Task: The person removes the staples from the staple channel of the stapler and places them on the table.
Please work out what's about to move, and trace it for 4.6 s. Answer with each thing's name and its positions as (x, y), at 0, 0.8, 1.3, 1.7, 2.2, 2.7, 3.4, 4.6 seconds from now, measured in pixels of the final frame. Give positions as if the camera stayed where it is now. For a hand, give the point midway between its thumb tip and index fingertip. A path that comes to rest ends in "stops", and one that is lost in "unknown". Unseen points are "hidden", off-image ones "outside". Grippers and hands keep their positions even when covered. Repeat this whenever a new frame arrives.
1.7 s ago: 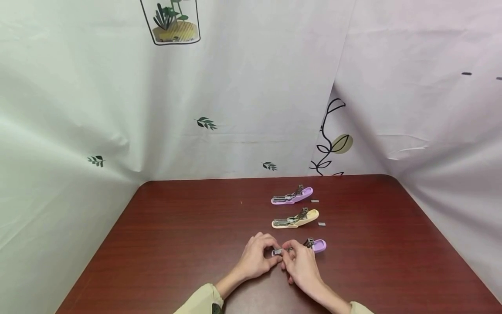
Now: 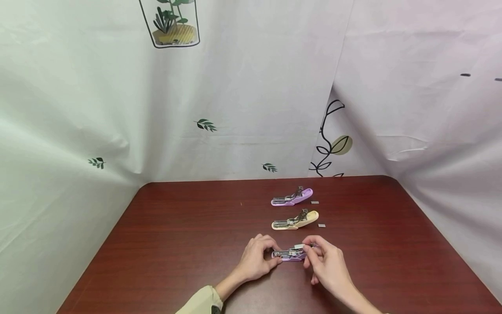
silver strip of staples: (299, 246) (318, 240) (325, 239) (332, 240) (334, 243) (334, 247) (331, 250) (332, 252)
right hand: (301, 251) (319, 244) (328, 243) (335, 243) (337, 245) (336, 249) stops

